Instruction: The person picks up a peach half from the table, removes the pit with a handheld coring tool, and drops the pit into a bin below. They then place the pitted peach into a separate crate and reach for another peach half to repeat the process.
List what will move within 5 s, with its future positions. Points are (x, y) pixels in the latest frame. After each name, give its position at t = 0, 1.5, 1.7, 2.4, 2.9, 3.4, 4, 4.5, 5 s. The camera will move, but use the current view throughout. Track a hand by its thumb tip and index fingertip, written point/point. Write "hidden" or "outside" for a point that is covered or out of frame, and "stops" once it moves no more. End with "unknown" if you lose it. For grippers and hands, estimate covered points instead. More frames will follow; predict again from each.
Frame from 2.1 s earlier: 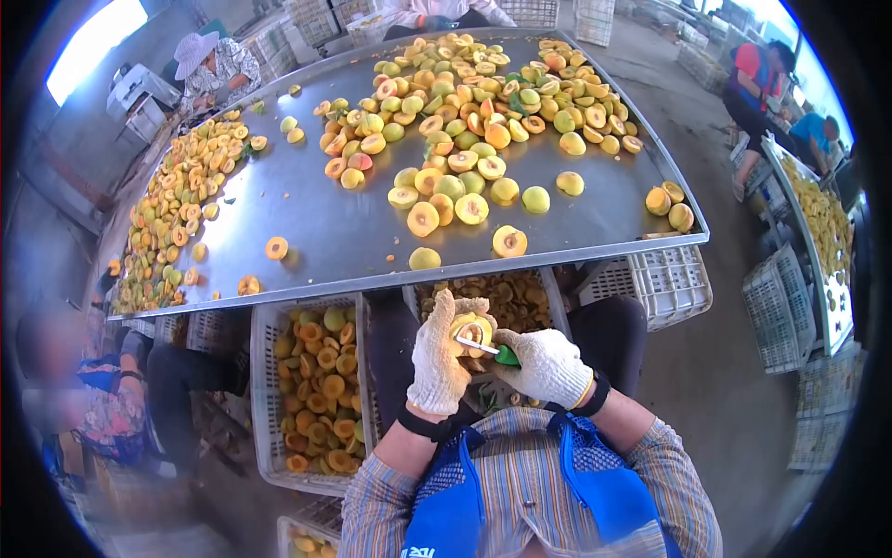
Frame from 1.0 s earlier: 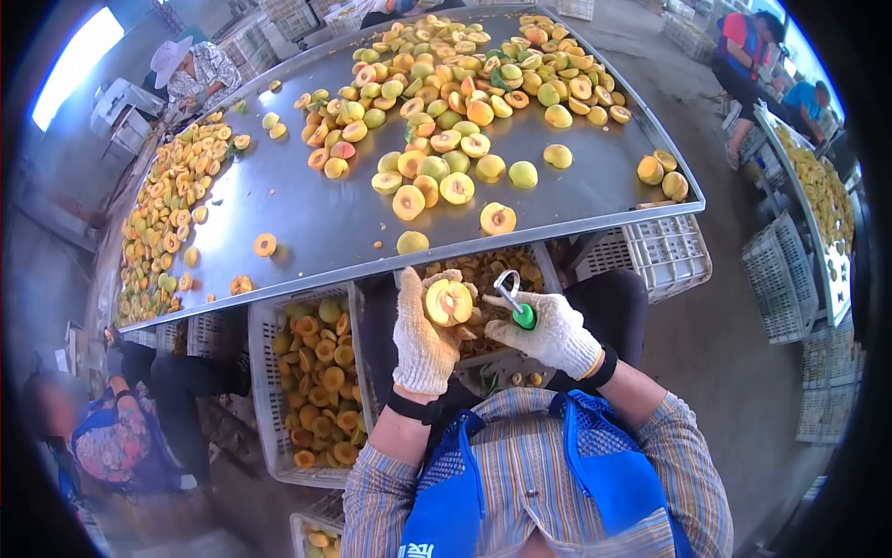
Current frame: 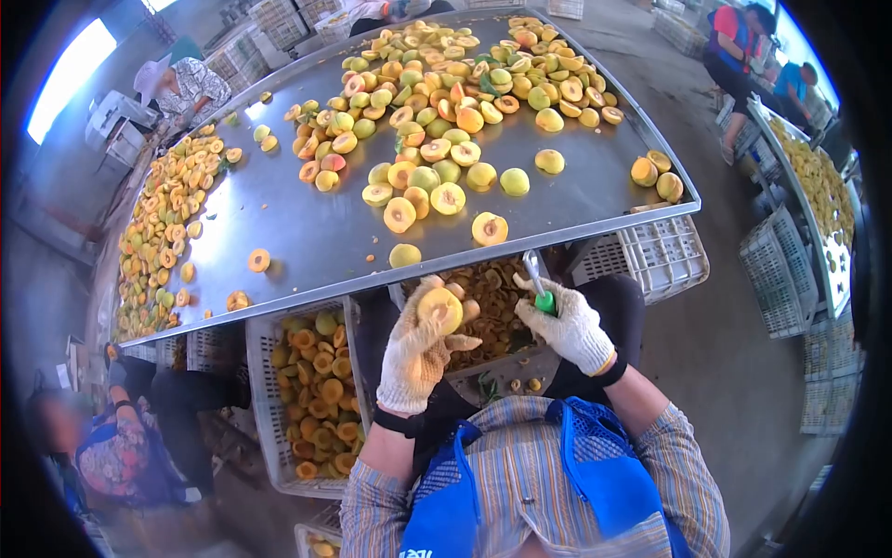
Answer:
green-handled coring tool: (541, 290) (495, 352) (491, 356) (487, 369) (485, 359) (488, 332) (486, 320) (484, 336) (490, 347)
yellow peach half: (439, 311) (478, 338) (478, 339) (466, 344) (440, 315) hidden hidden hidden hidden
yellow peach half: (406, 255) (406, 255) (406, 255) (406, 255) (406, 255) (406, 255) (381, 254) (441, 311) (456, 325)
left hand: (432, 307)/(445, 282) (452, 314)/(476, 309) (447, 316)/(475, 310) (407, 296)/(468, 334) (385, 287)/(435, 288) (397, 252)/(369, 242) (354, 247)/(381, 227) (414, 304)/(441, 276) (423, 308)/(453, 288)
right hand: (518, 310)/(519, 288) (503, 357)/(494, 348) (494, 367)/(497, 362) (475, 399)/(475, 386) (473, 399)/(462, 392) (493, 350)/(495, 331) (476, 339)/(481, 318) (476, 352)/(479, 320) (480, 363)/(489, 340)

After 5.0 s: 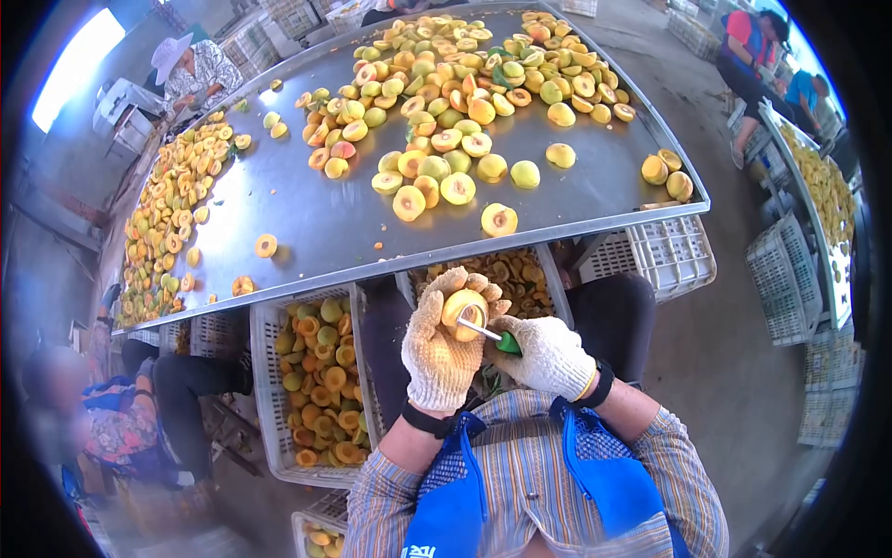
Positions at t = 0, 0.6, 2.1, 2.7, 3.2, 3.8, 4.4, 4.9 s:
green-handled coring tool: (496, 338) (492, 348) (509, 316) (516, 315) (513, 315) (508, 329) (507, 336) (503, 354)
orange-yellow peach half: (499, 220) (499, 220) (499, 220) (466, 205) (489, 283) (494, 309) (498, 310) (497, 318)
left hand: (432, 296)/(462, 276) (422, 288)/(478, 302) (375, 265)/(339, 248) (467, 202)/(463, 190) (448, 267)/(473, 257) (454, 276)/(492, 275) (475, 267)/(503, 284) (481, 275)/(506, 296)
right hand: (486, 354)/(496, 332) (494, 362)/(500, 352) (512, 336)/(518, 326) (512, 332)/(506, 306) (503, 328)/(509, 298) (503, 350)/(509, 332) (505, 347)/(510, 340) (490, 384)/(485, 373)

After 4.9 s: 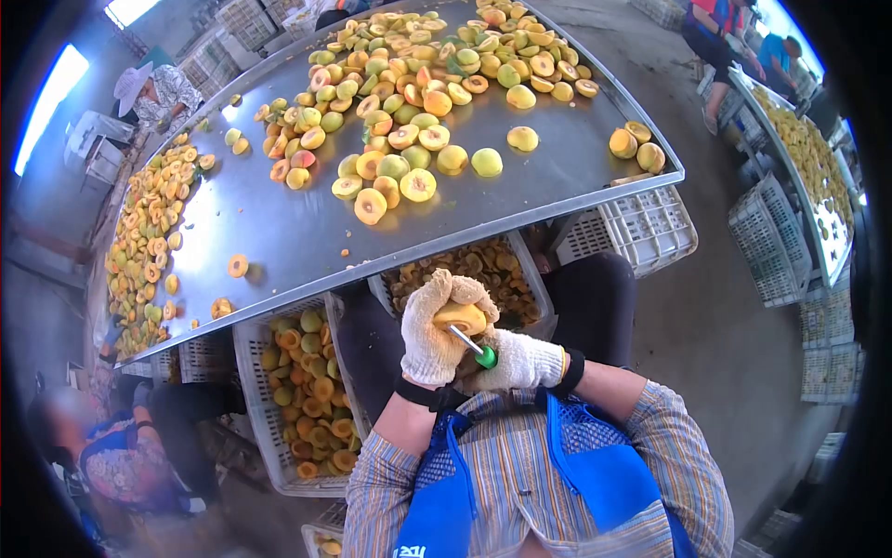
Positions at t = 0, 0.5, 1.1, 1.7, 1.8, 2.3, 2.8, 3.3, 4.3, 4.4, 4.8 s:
green-handled coring tool: (478, 350) (464, 343) (478, 315) (497, 279) (497, 278) (489, 319) (485, 340) (492, 339) (469, 345) (468, 354) (470, 358)
orange-yellow peach half: (460, 319) (431, 292) hidden hidden hidden hidden hidden hidden hidden hidden hidden
green-skinned peach half: (486, 162) (486, 162) (486, 162) (453, 186) (442, 217) (448, 306) (451, 337) (466, 341) (444, 325) (441, 329) (447, 332)
left hand: (440, 276)/(468, 295) (395, 258)/(427, 259) (441, 177)/(436, 144) (434, 184)/(453, 166) (414, 208)/(442, 193) (411, 292)/(454, 270) (434, 297)/(468, 308) (459, 300)/(482, 319) (400, 271)/(455, 303) (384, 280)/(450, 315) (398, 277)/(449, 323)
right hand: (468, 383)/(462, 371) (455, 370)/(460, 356) (494, 319)/(498, 315) (496, 292)/(492, 274) (493, 295)/(487, 275) (486, 332)/(479, 303) (501, 340)/(496, 326) (517, 341)/(512, 334) (469, 360)/(468, 352) (462, 378)/(460, 368) (459, 391)/(459, 379)

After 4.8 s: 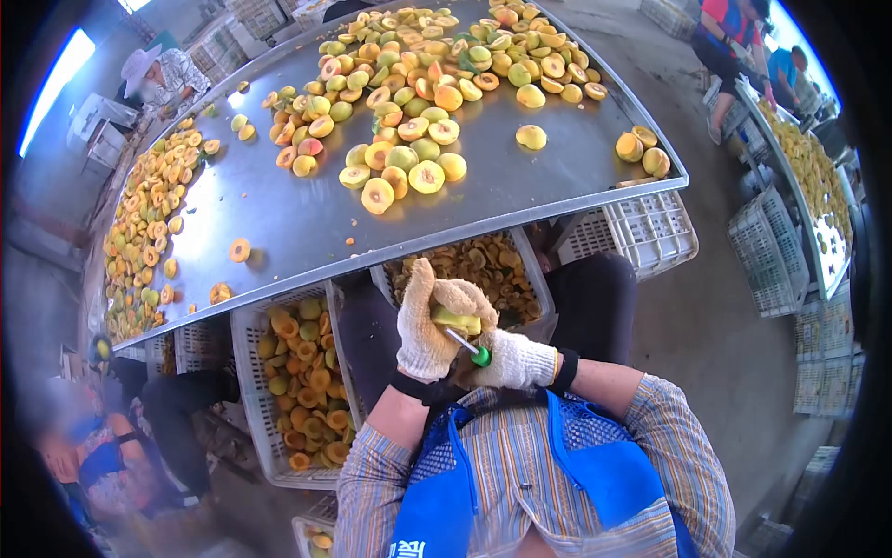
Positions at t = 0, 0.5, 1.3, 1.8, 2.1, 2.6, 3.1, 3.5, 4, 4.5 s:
green-handled coring tool: (474, 350) (472, 320) (487, 311) (497, 288) (489, 310) (489, 327) (487, 341) (484, 349) (490, 299) (477, 321)
green-skinned peach half: (456, 321) (377, 302) hidden hidden hidden hidden hidden hidden hidden hidden
yellow peach half: (531, 137) (531, 137) (538, 136) (442, 215) (455, 280) (470, 311) (477, 308) (477, 317) (312, 334) hidden
yellow peach half: (452, 167) (452, 167) (452, 167) (452, 167) (452, 167) (452, 167) (452, 167) (452, 167) (452, 167) (452, 194)
left hand: (408, 265)/(457, 312) (323, 282)/(372, 276) (544, 154)/(546, 129) (406, 181)/(448, 184) (418, 267)/(456, 247) (431, 286)/(468, 279) (446, 276)/(479, 275) (462, 281)/(500, 295) (280, 322)/(299, 310) (456, 180)/(463, 151)
right hand: (462, 383)/(461, 372) (480, 345)/(483, 341) (495, 317)/(495, 314) (497, 305)/(492, 291) (487, 331)/(486, 304) (487, 352)/(487, 323) (476, 363)/(481, 361) (478, 389)/(461, 376) (498, 309)/(505, 302) (491, 320)/(497, 316)

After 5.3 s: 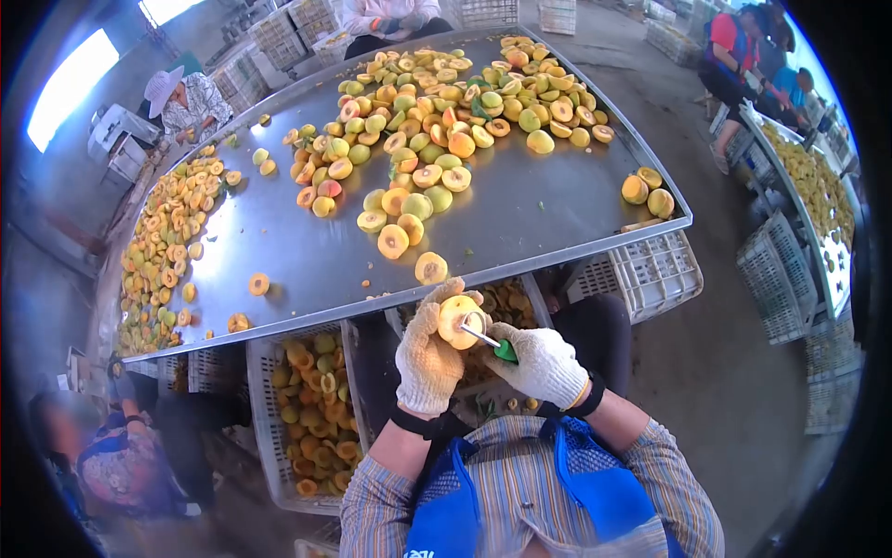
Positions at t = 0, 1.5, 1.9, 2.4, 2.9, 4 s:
green-handled coring tool: (495, 345) (496, 378) (493, 391) (494, 349) (484, 361) (502, 346)
yellow peach half: (460, 321) (487, 353) (483, 367) (344, 354) hidden hidden
pale yellow peach half: (431, 268) (431, 268) (431, 268) (431, 268) (442, 263) (468, 326)
left hand: (426, 307)/(461, 288) (473, 311)/(497, 329) (465, 326)/(489, 357) (304, 331)/(336, 331) (448, 267)/(442, 245) (434, 313)/(460, 287)
right hand: (488, 361)/(491, 334) (485, 399)/(493, 388) (483, 437)/(472, 427) (501, 359)/(509, 351) (498, 370)/(497, 359) (494, 363)/(496, 329)

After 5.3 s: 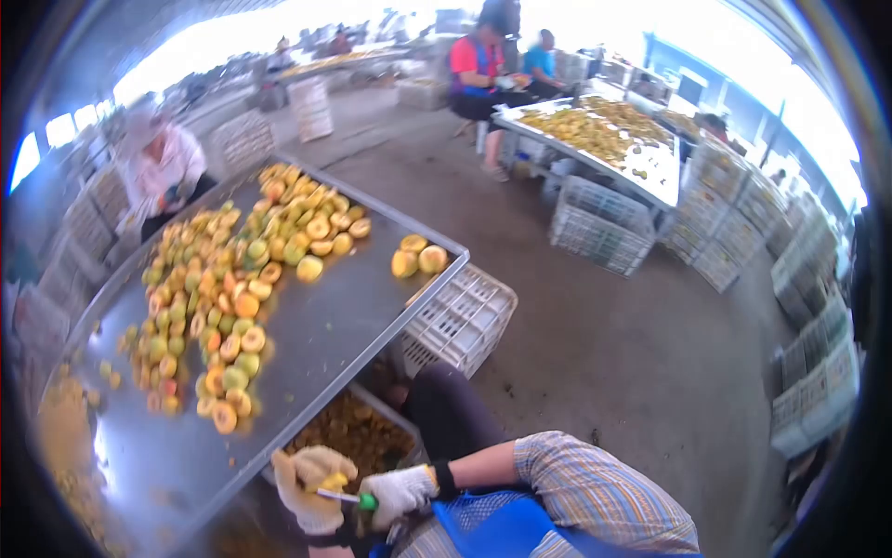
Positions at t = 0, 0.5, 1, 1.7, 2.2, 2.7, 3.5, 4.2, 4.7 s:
green-handled coring tool: (355, 499) (351, 457) (361, 483) (353, 493) (354, 492) (355, 488) (346, 484) (360, 493) (364, 496)
pale yellow peach half: (332, 484) (245, 499) (247, 545) hidden hidden hidden hidden hidden hidden
orange peach half: (238, 402) (238, 402) (238, 402) (250, 402) (254, 406) (251, 444) (310, 485) (318, 494) (323, 494)
left hand: (268, 461)/(318, 487) (204, 489)/(225, 483) (212, 536)/(231, 529) (252, 403)/(236, 396) (253, 403)/(250, 389) (266, 451)/(256, 440) (265, 476)/(300, 459) (261, 473)/(310, 471) (284, 470)/(331, 481)
right hand: (376, 530)/(365, 530) (379, 461)/(380, 460) (376, 487)/(379, 478) (362, 488)/(372, 483) (376, 492)/(373, 487) (377, 497)/(368, 488) (355, 493)/(338, 472) (360, 515)/(367, 499) (374, 513)/(366, 504)

